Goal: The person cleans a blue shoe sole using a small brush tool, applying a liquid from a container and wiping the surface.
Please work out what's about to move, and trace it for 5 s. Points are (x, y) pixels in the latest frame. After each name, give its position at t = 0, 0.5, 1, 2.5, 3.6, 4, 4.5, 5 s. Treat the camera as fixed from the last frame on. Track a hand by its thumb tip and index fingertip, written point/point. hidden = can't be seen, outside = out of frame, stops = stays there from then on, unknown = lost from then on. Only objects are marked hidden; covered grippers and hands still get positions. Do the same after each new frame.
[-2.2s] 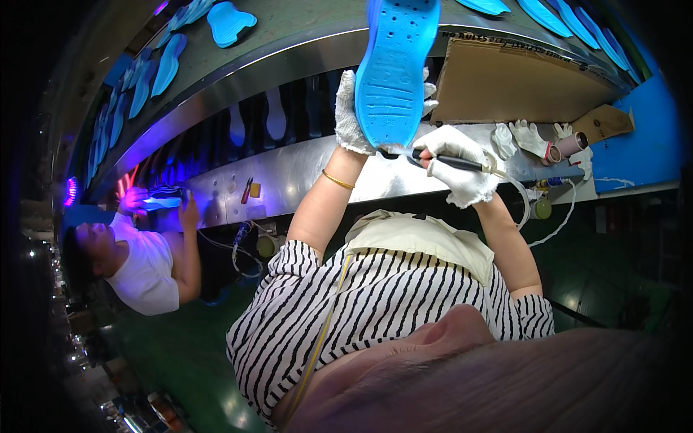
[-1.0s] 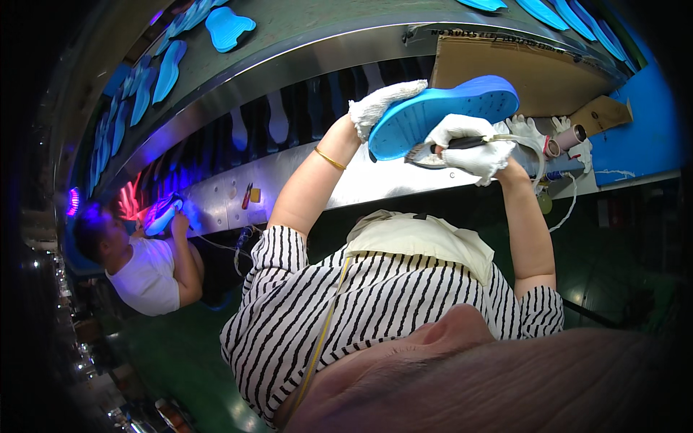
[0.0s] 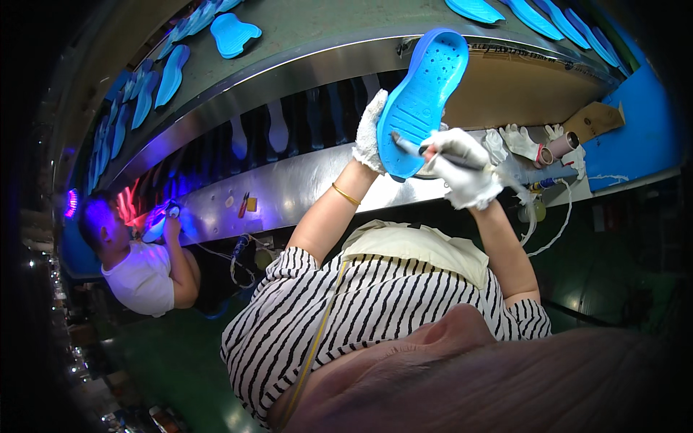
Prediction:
glue brush with hose: (446, 158) (433, 165) (508, 95) (482, 141) (444, 141) (436, 124) (424, 142) (422, 175)
blue shoe sole: (421, 103) (416, 116) (421, 136) outside stops
blue shoe sole: (233, 35) (233, 35) (233, 35) (233, 35) (314, 187) (373, 164) (389, 162) (377, 164)
left hand: (379, 89)/(430, 96) (381, 104)/(428, 106) (387, 120)/(432, 126) (343, 12)/outside (259, 104)/(297, 109) (318, 121)/(376, 110) (338, 120)/(388, 113) (326, 120)/(389, 121)
right hand: (430, 161)/(432, 154) (423, 156)/(423, 149) (488, 90)/(492, 84) (471, 143)/(476, 134) (427, 141)/(429, 122) (413, 125)/(416, 109) (404, 147)/(407, 128) (406, 179)/(408, 169)

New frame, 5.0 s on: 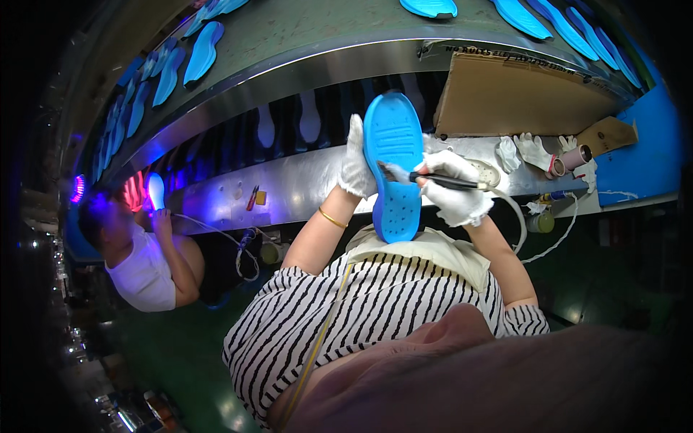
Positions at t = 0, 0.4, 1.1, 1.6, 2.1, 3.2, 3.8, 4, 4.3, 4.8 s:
glue brush with hose: (439, 180) (449, 168) (452, 169) (456, 172) (442, 165) (473, 152) (443, 165) (446, 169) (445, 179) (473, 154)
blue shoe sole: (394, 166) (387, 137) (352, 100) (408, 110) (405, 122) (390, 156) (412, 148) (405, 142) (391, 135) (411, 122)
left hand: (346, 117)/(408, 122) (348, 130)/(407, 128) (298, 119)/(384, 75) (382, 111)/(427, 97) (412, 91)/(419, 103) (377, 121)/(414, 127) (374, 112)/(426, 114) (361, 110)/(415, 109) (347, 105)/(405, 104) (348, 113)/(427, 112)
right hand: (422, 182)/(425, 173) (424, 172)/(426, 165) (429, 173)/(434, 163) (435, 184)/(436, 177) (424, 176)/(424, 170) (455, 147)/(461, 136) (429, 163)/(432, 148) (425, 173)/(427, 160) (426, 183)/(426, 170) (453, 155)/(454, 146)

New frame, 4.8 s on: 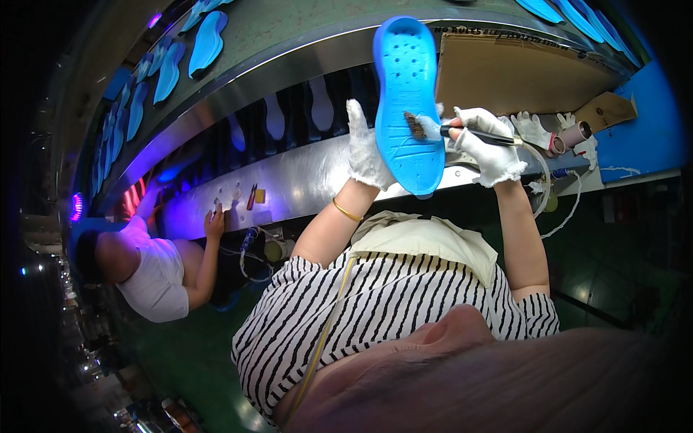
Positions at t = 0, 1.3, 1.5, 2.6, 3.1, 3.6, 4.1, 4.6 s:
glue brush with hose: (472, 134) (448, 164) (458, 168) (469, 153) (444, 184) (452, 175) (498, 116) (471, 159)
blue shoe sole: (408, 106) (393, 69) (409, 77) (445, 133) (424, 102) (427, 109) (429, 134) (409, 121)
left hand: (345, 101)/(423, 95) (341, 71)/(409, 62) (354, 67)/(419, 68) (423, 93)/(438, 113) (381, 80)/(437, 91) (386, 92)/(439, 103) (388, 114)/(426, 123) (370, 114)/(405, 109)
right hand: (452, 136)/(452, 127) (432, 170)/(430, 164) (442, 177)/(439, 165) (455, 163)/(456, 158) (424, 184)/(421, 175) (435, 175)/(432, 165) (480, 114)/(486, 104) (461, 154)/(461, 150)

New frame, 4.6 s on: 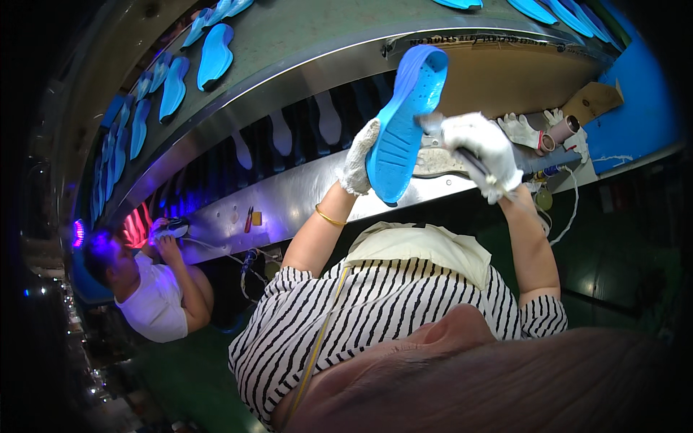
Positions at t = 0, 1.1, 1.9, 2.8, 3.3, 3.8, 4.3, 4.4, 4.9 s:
glue brush with hose: (466, 155) (468, 156) (443, 135) (427, 130) (414, 180) (434, 169) (430, 179) (437, 168) (432, 169)
blue shoe sole: (406, 123) (313, 29) stops
blue shoe sole: (215, 56) (219, 53) (319, 191) (393, 159) (379, 167) (368, 145) (329, 124) (327, 121) (381, 115)
left hand: (370, 122)/(402, 117) (229, 82)/(225, 73) (257, 115)/(289, 124) (341, 131)/(382, 116) (327, 131)/(379, 123) (329, 146)/(392, 130) (284, 147)/(355, 93) (281, 145)/(355, 91) (351, 116)/(391, 105)
right hand: (456, 152)/(456, 147) (455, 158)/(458, 150) (429, 141)/(430, 126) (407, 137)/(406, 121) (404, 183)/(402, 171) (414, 181)/(415, 172) (412, 188)/(413, 177) (419, 181)/(421, 169) (423, 182)/(419, 175)

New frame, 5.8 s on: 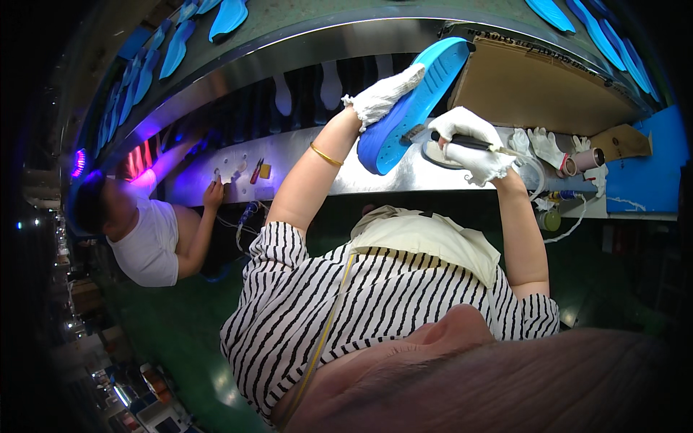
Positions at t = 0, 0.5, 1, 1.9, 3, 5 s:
glue brush with hose: (460, 140) (479, 134) (495, 143) (460, 158) (474, 153) (478, 159)
blue shoe sole: (413, 107) (388, 150) (420, 153) (425, 128) (415, 67) (465, 132)
left hand: (424, 71)/(427, 77) (361, 93)/(401, 103) (387, 116)/(438, 126) (388, 91)/(441, 94) (361, 77)/(426, 62) (447, 87)/(459, 111)
right hand: (446, 150)/(446, 142) (458, 135)/(465, 122) (480, 141)/(483, 128) (444, 154)/(448, 140) (449, 152)/(453, 142) (459, 168)/(461, 160)

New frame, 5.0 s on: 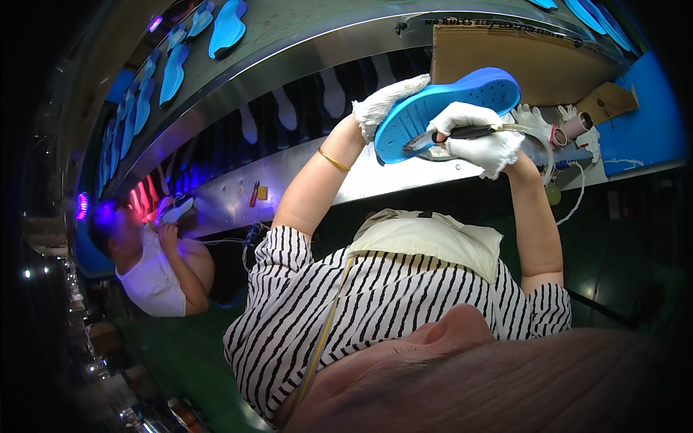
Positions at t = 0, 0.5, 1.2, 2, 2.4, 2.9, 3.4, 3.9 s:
glue brush with hose: (460, 133) (447, 158) (499, 83) (482, 137) (484, 130) (503, 118) (485, 128) (465, 127)
blue shoe sole: (444, 110) (418, 84) (424, 107) (405, 94) (401, 87) (358, 26) outside outside
left hand: (420, 75)/(437, 95) (379, 73)/(432, 79) (384, 91)/(438, 101) (373, 97)/(407, 89) (367, 99)/(397, 79) (301, 27)/(370, 17) (311, 10)/(314, 1) (236, 56)/(224, 49)
right hand: (445, 144)/(445, 137) (423, 160)/(422, 153) (479, 83)/(480, 74) (469, 135)/(469, 133) (468, 128)/(466, 123) (479, 120)/(478, 108) (471, 128)/(472, 118) (454, 131)/(451, 115)

